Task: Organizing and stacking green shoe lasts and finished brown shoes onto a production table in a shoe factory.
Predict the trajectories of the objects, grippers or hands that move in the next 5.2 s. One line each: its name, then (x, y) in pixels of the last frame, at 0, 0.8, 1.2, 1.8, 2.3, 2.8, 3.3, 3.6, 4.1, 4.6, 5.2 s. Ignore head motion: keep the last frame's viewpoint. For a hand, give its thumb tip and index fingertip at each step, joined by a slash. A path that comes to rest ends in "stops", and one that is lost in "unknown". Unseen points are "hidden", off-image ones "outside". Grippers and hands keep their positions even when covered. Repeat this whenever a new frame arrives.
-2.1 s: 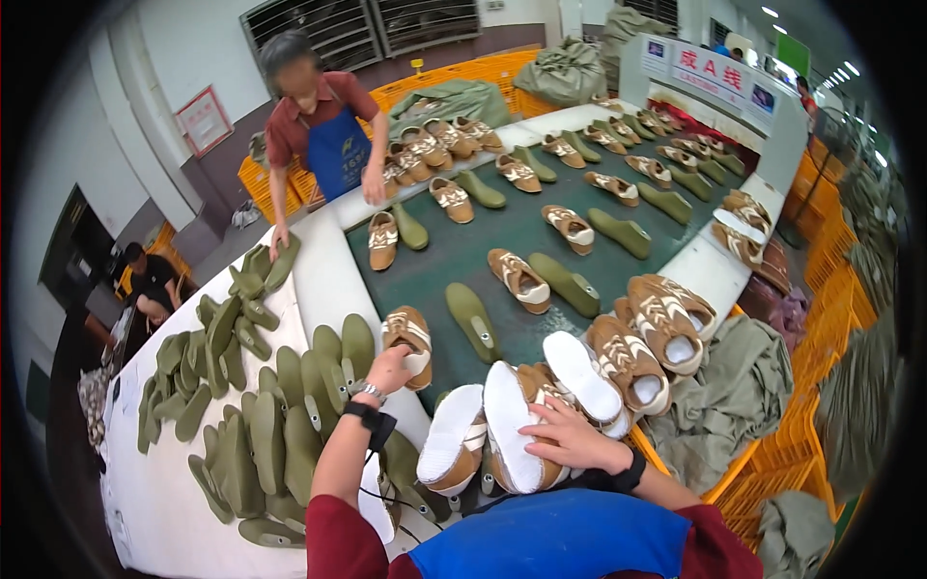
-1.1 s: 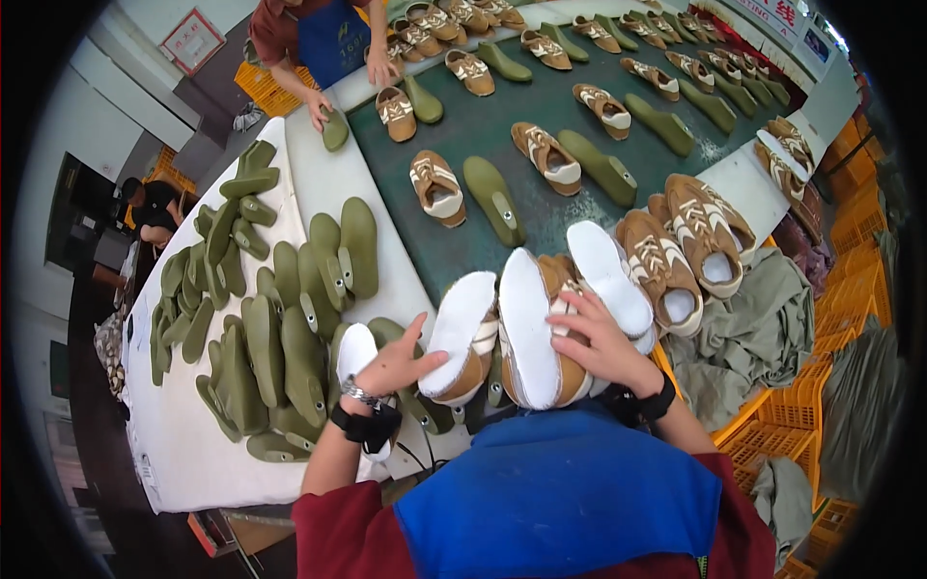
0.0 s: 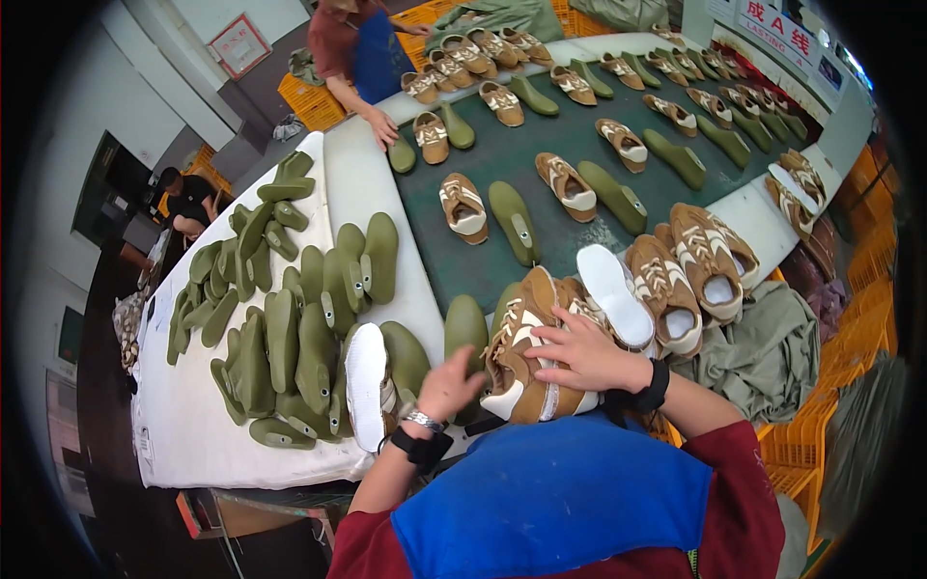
green shoe last: (465, 327) (433, 257) (438, 255) (462, 250) stops
brown shoe with white stripes: (614, 294) (614, 294) (614, 294) (614, 294) (607, 293) (620, 292) (546, 290) (543, 297) (548, 306) (566, 295) (540, 301)
brown shoe with white stripes: hidden (522, 341) (522, 341) (502, 347) (484, 331) (483, 334) hidden hidden hidden hidden hidden
brown shoe with white stripes: hidden (565, 348) (565, 348) (545, 355) (539, 339) stops
left hand: (480, 377)/(471, 348) (427, 258)/(421, 254) (451, 268)/(442, 248) (503, 366)/(482, 318) (523, 408)/(512, 357) (503, 390)/(487, 348) (545, 349)/(511, 287) (540, 362)/(516, 304) (551, 378)/(527, 322) (546, 403)/(555, 355) (524, 403)/(522, 368)

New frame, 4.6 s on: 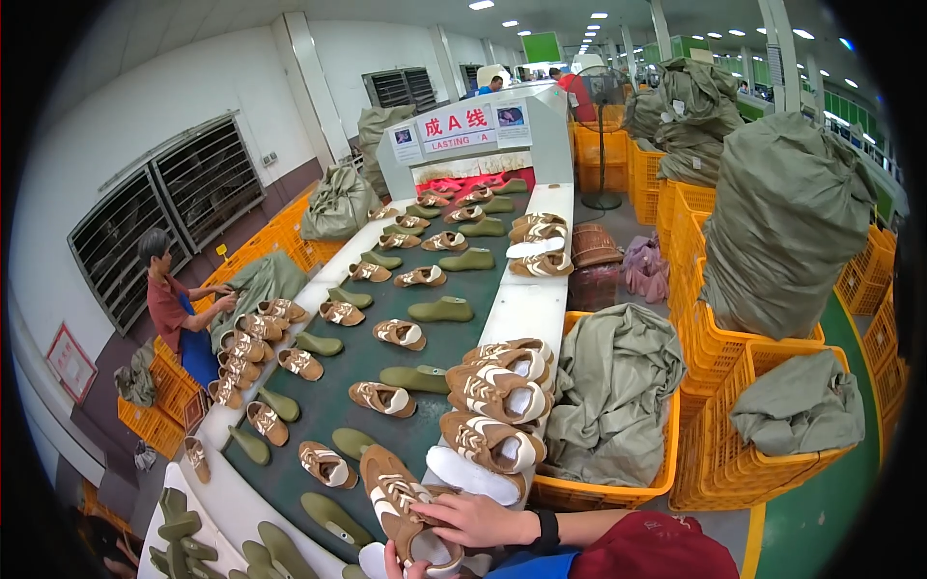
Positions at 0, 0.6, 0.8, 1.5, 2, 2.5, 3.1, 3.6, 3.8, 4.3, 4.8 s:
brown shoe with white stripes: (406, 510) (392, 526) (389, 549) outside outside outside (372, 574) (373, 574) outside outside outside
left hand: (458, 577)/(426, 551) outside/(415, 572) outside outside outside outside outside outside outside unknown
right hand: (438, 530)/(418, 507) outside outside outside outside outside outside outside outside outside outside

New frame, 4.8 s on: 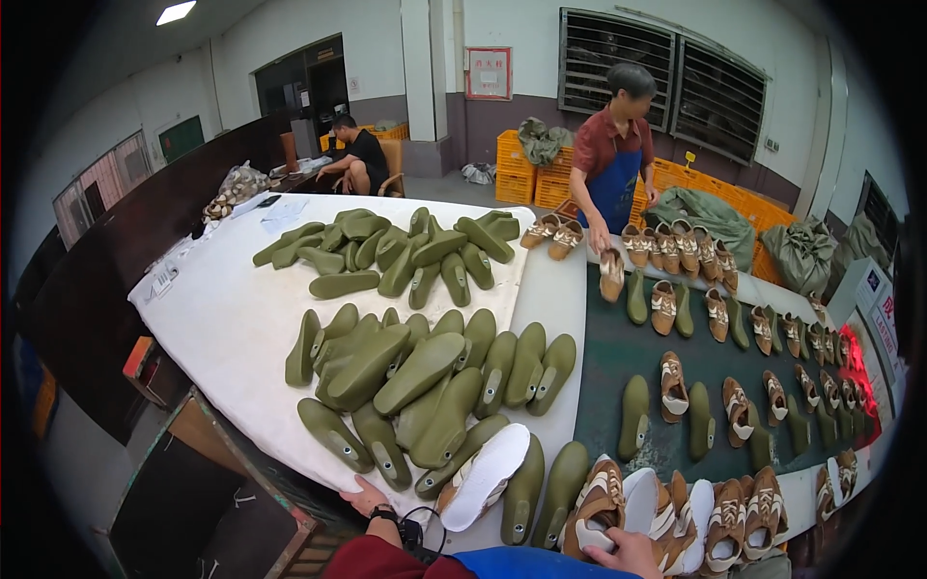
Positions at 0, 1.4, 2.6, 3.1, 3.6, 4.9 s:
brown shoe with white stripes: (594, 507) (592, 506) (635, 503) (623, 502) stops
right hand: (593, 551)/(605, 537) (588, 548)/(600, 533) (626, 553)/(643, 533) (622, 554)/(631, 534) (622, 553)/(629, 536) (616, 557)/(625, 546)

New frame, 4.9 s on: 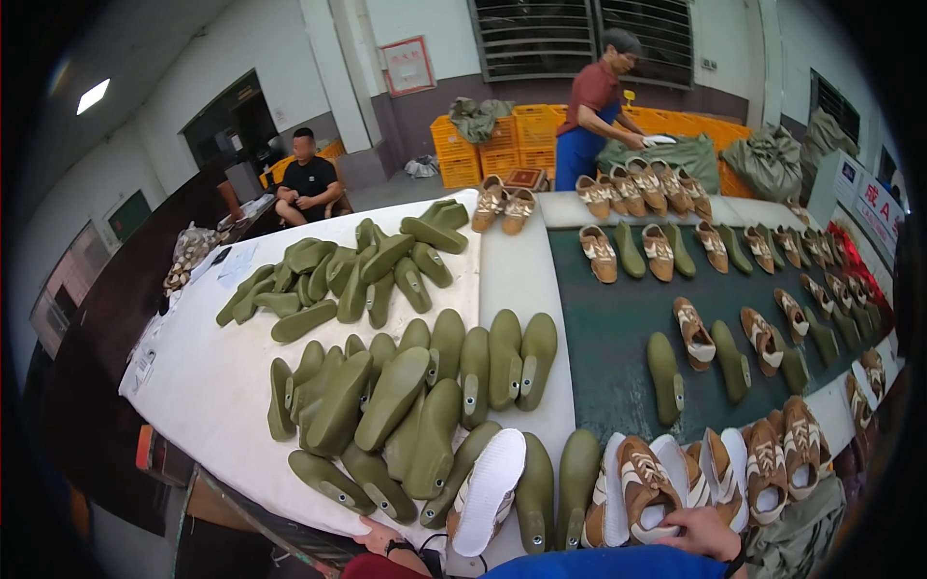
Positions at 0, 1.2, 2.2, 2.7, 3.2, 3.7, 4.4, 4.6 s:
brown shoe with white stripes: (647, 488) (623, 321) (651, 324) stops
green shoe last: (536, 359) (536, 359) (536, 359) (545, 346) (549, 342) (588, 356) (599, 369) (600, 367)
right hand: (656, 545)/(664, 528) (623, 361)/(626, 355) (505, 383)/(506, 357) (531, 358)/(530, 360) (544, 358)/(539, 347) (582, 380)/(576, 357) (597, 400)/(584, 376) (597, 389)/(587, 378)

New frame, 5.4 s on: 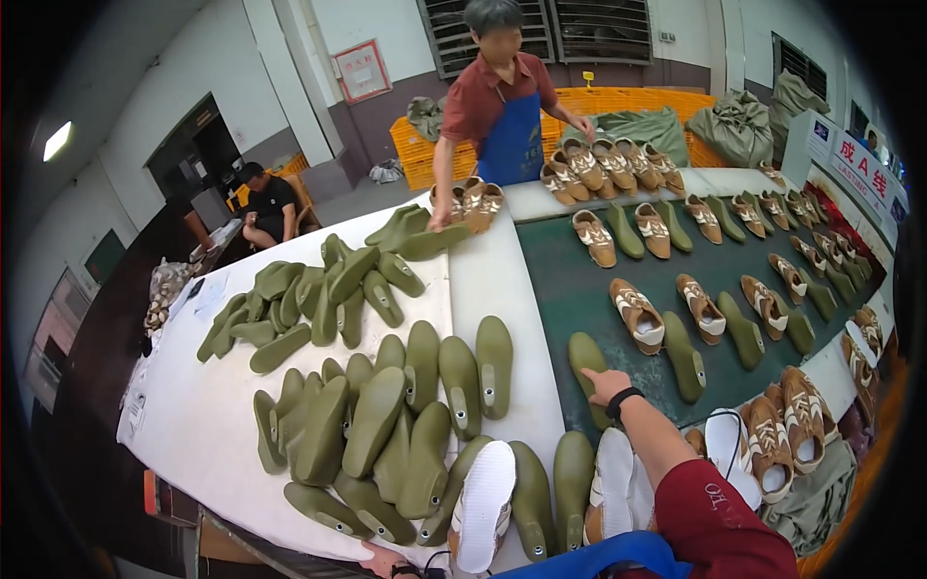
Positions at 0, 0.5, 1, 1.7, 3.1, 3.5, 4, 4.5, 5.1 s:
green shoe last: (591, 373) (616, 395) stops
brown shoe with white stripes: (611, 485) (609, 511) (610, 487) (608, 500) (643, 502) (596, 514) (609, 445) (739, 452) (571, 505)
left hand: (370, 541)/(367, 555) (359, 488)/(361, 509) (344, 543)/(352, 561) (363, 547)/(362, 566) unknown
right hand: (593, 399)/(585, 372) (598, 503)/(586, 481) (602, 548)/(587, 533) (614, 565)/(596, 543) (654, 533)/(645, 489) (645, 552)/(649, 503) (627, 546)/(636, 524) (627, 533)/(629, 501) (615, 551)/(615, 537)

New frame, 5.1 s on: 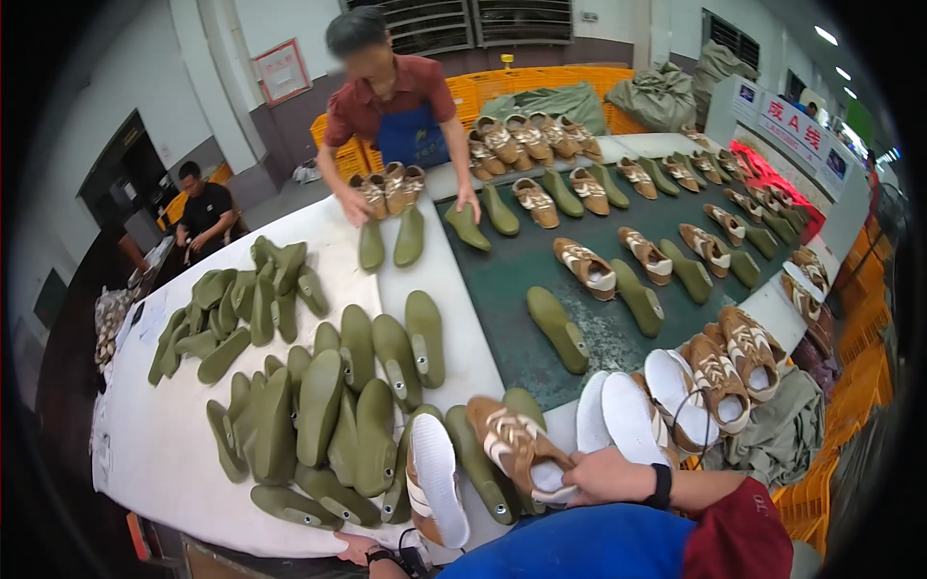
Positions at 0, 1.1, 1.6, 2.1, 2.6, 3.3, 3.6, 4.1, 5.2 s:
green shoe last: (558, 329) (558, 329) (558, 329) (558, 329) (558, 329) (558, 329) (585, 271) (565, 300) (584, 301)
brown shoe with white stripes: (521, 449) (546, 332) (641, 305) (602, 370) (566, 212) (523, 283) (532, 278) stops
right hand: (578, 492)/(575, 477) (574, 461)/(578, 441) (700, 340)/(630, 350) (635, 437)/(622, 410) (585, 244)/(595, 213) (533, 307)/(539, 304) (554, 300)/(554, 283) (597, 334)/(591, 308) (595, 334)/(596, 311)

